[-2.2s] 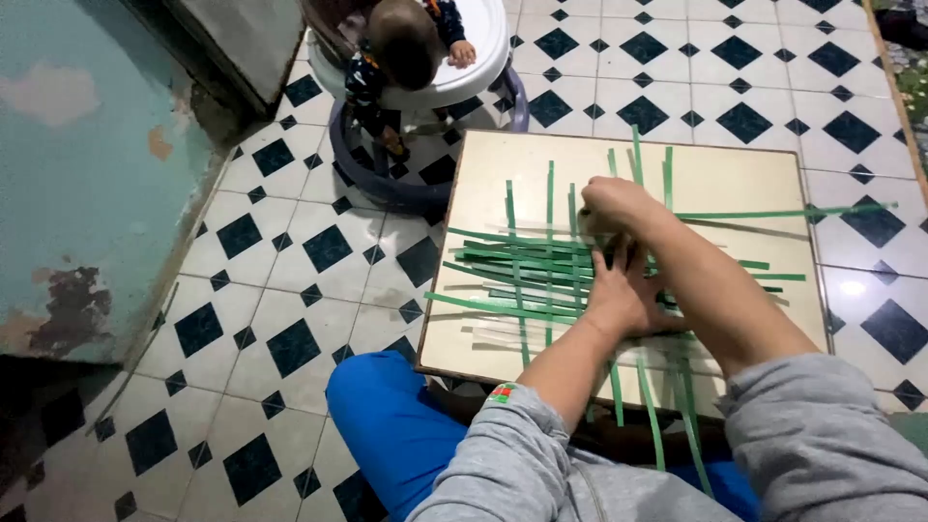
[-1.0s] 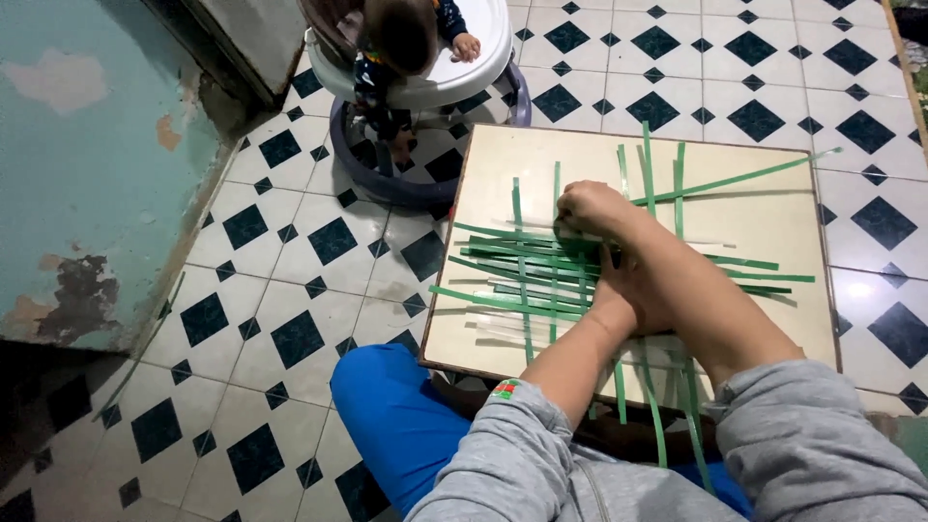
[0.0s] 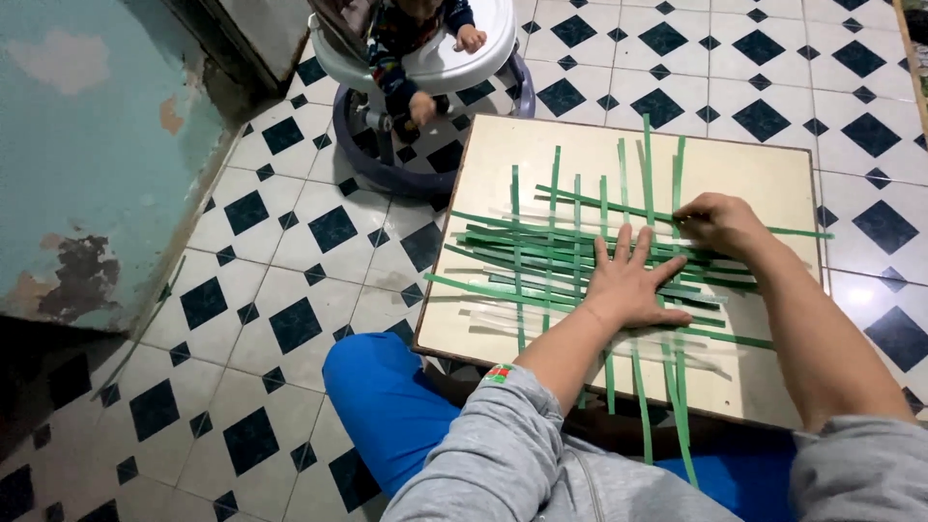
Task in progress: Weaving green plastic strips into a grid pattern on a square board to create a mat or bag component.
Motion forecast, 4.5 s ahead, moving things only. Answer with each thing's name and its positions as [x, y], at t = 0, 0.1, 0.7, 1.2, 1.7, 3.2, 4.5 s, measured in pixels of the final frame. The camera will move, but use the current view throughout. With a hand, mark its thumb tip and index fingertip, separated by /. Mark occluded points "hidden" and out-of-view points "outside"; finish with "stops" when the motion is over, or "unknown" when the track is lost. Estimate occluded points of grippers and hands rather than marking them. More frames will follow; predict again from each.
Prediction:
left hand: [694, 320]/[685, 255] [691, 320]/[680, 261] [688, 313]/[673, 259] [535, 242]/[525, 192] [528, 253]/[514, 201] [526, 283]/[513, 259] [519, 301]/[550, 215]
right hand: [679, 226]/[674, 217] [672, 223]/[664, 213] [641, 228]/[643, 207] [616, 244]/[626, 204] [608, 255]/[622, 211] [606, 253]/[619, 209] [607, 261]/[613, 227]

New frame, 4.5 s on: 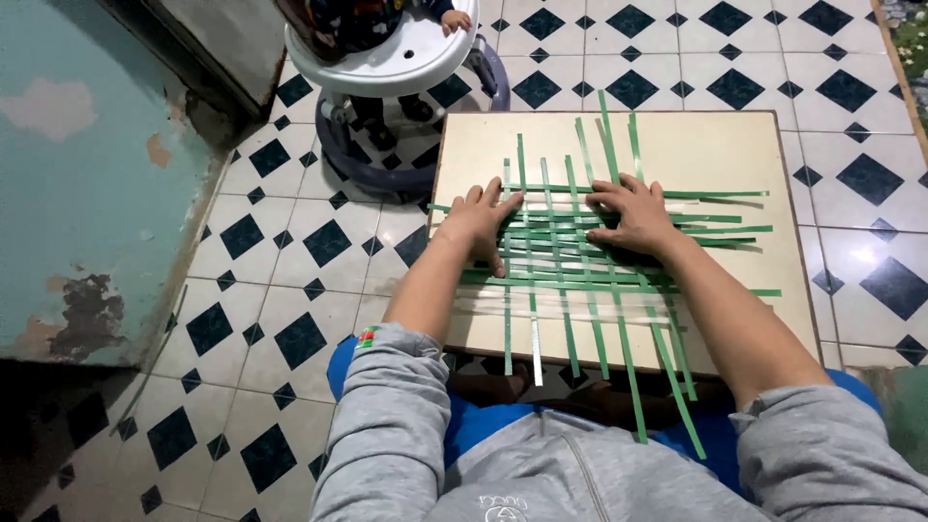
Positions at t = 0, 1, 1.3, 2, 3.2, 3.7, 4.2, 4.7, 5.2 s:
woven mat of green and white strips: [566, 254] [583, 249] [584, 249] [588, 243] [586, 245] [595, 238] [591, 245] stops
green plastic strip: [635, 191] [634, 192] [610, 195] [598, 195] [589, 193] stops
left hand: [501, 279]/[522, 194] [497, 276]/[525, 192] [498, 277]/[526, 192] [501, 276]/[526, 194] [499, 281]/[528, 202] [606, 300]/[626, 218] [602, 301]/[640, 225] stops
right hand: [584, 234]/[587, 201] [679, 192]/[670, 186] [650, 197]/[644, 193] [662, 200]/[658, 194] [665, 300]/[671, 282] [660, 263]/[670, 254] [653, 265]/[658, 250] [646, 349]/[657, 325] [657, 375]/[664, 341]

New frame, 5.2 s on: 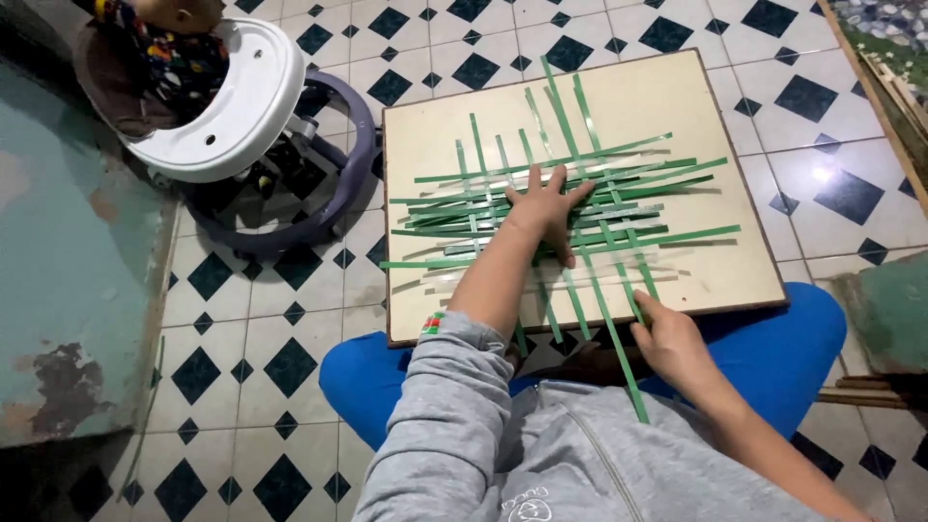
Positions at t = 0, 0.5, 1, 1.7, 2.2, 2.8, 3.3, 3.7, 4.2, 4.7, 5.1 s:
woven mat of green and white strips: [551, 218] [549, 217] [547, 214] [543, 216] [540, 213] [544, 215] [542, 216] [539, 214] [540, 214] [534, 226] [533, 229]
left hand: [570, 267]/[592, 184] [570, 267]/[592, 183] [569, 266]/[592, 184] [569, 272]/[578, 185] [571, 267]/[571, 185] [570, 269]/[570, 186] [570, 270]/[571, 186] [570, 270]/[571, 187] [569, 266]/[571, 185] [447, 327]/[449, 246] [458, 316]/[449, 244]
right hand: [638, 329]/[638, 296] [635, 300]/[637, 290] [585, 184]/[594, 179] [629, 246]/[637, 228] [614, 236]/[615, 224] [620, 207]/[615, 198] [597, 204]/[607, 197] [593, 209]/[604, 200] [593, 211]/[602, 197] [581, 255]/[582, 209] [588, 261]/[579, 229]

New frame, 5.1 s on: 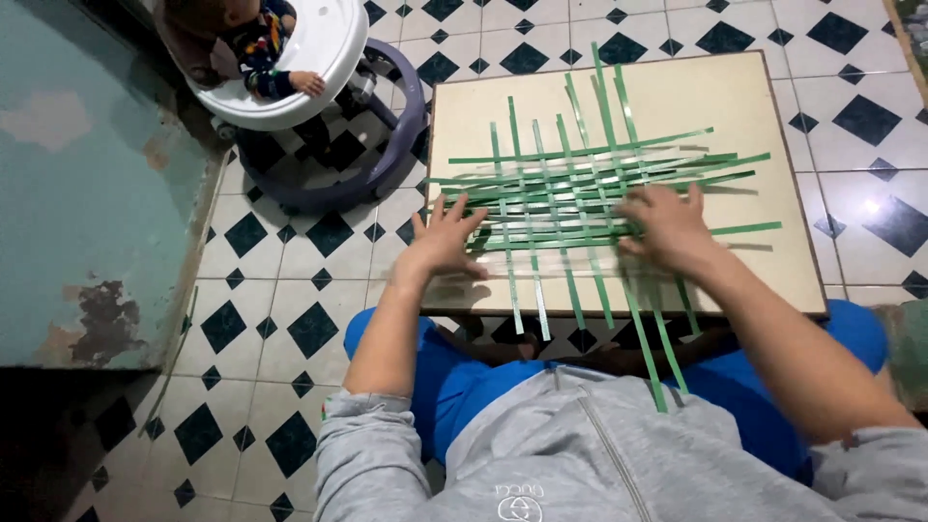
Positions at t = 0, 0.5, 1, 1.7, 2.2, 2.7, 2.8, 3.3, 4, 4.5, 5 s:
woven mat of green and white strips: [571, 207] [576, 201] [574, 200] [570, 198] [573, 199] [560, 195] [561, 190] [514, 170] [554, 185] [566, 190] [582, 182]
translucent white plastic strip: [548, 271] [548, 271] [542, 264] [585, 313] [623, 348] [824, 279] [817, 285] [711, 259] [746, 239] [751, 235] [682, 270]
left hand: [488, 283]/[486, 214] [569, 241]/[570, 188] [570, 235]/[571, 188] [573, 245]/[559, 194] [574, 246]/[560, 195] [564, 220]/[549, 180] [561, 221]/[548, 179] [517, 199]/[480, 169] [577, 264]/[549, 239] [562, 248]/[546, 189] [578, 230]/[553, 188]
right hand: [622, 246]/[617, 214] [572, 281]/[572, 274] [551, 263]/[554, 264] [573, 308]/[568, 306] [576, 384]/[580, 383] [749, 310]/[763, 299] [749, 316]/[760, 300] [660, 286]/[662, 276] [748, 256]/[745, 244] [753, 247]/[735, 228] [664, 274]/[648, 256]

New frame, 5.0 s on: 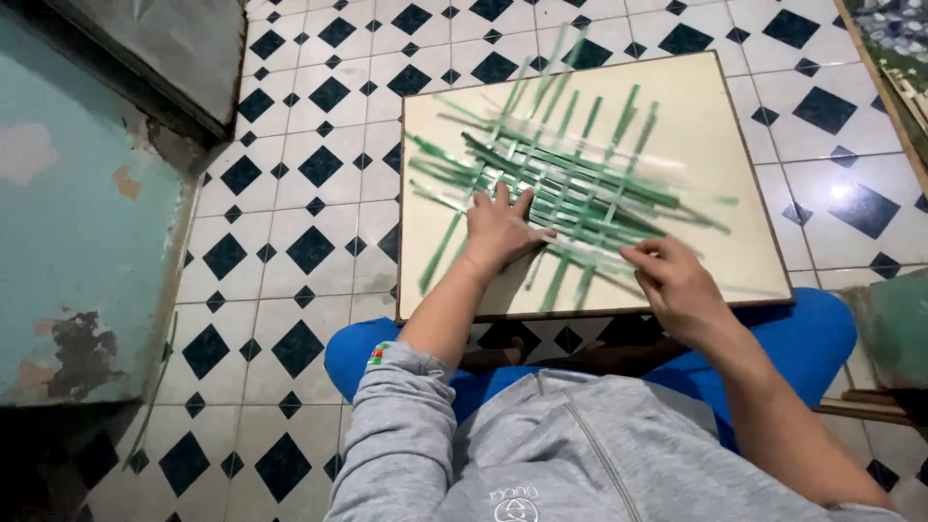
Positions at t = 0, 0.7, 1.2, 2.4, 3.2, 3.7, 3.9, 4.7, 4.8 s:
translucent white plastic strip: [652, 265] [687, 207] [726, 248] [771, 252] [784, 261] [746, 262] [745, 258] [794, 289] [793, 288]
left hand: [553, 233]/[526, 193] [531, 252]/[527, 236] [516, 254]/[531, 223] [609, 333]/[625, 282] [600, 332]/[624, 281] [600, 336]/[624, 284] [597, 335]/[622, 284] [591, 341]/[622, 287] [589, 340]/[622, 286]
right hand: [638, 271]/[621, 254] [669, 205]/[651, 196] [701, 253]/[684, 244] [758, 255]/[748, 248] [770, 263]/[777, 262] [711, 267]/[706, 257] [675, 244]/[676, 245] [625, 258]/[637, 262] [629, 266]/[641, 263]

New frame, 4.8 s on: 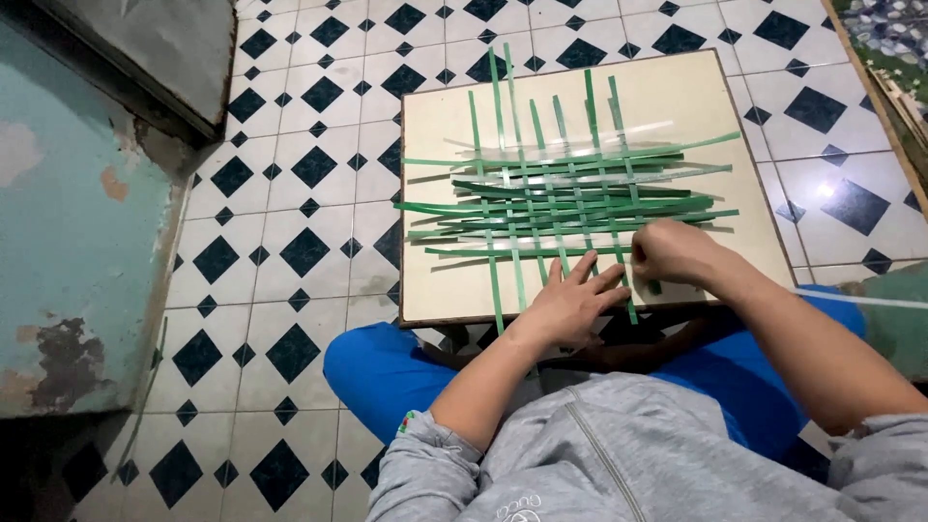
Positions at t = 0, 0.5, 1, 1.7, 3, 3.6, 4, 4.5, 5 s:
translucent white plastic strip: [798, 291] hidden hidden [728, 259] [728, 288] [748, 299] [772, 300] [750, 296] [691, 263]
left hand: [595, 344]/[627, 290] [596, 343]/[622, 294] [586, 318]/[585, 293] [591, 313]/[587, 285] [595, 302]/[592, 271] [594, 304]/[596, 265] [610, 305]/[609, 260] [599, 296]/[624, 248] [598, 297]/[616, 258]
right hand: [633, 269]/[645, 267] [618, 274]/[627, 269] [608, 270]/[620, 262] [597, 269]/[602, 265] [614, 288]/[602, 280] [615, 283]/[612, 276] [621, 280]/[621, 276] [616, 283]/[622, 278] [677, 287]/[675, 271]

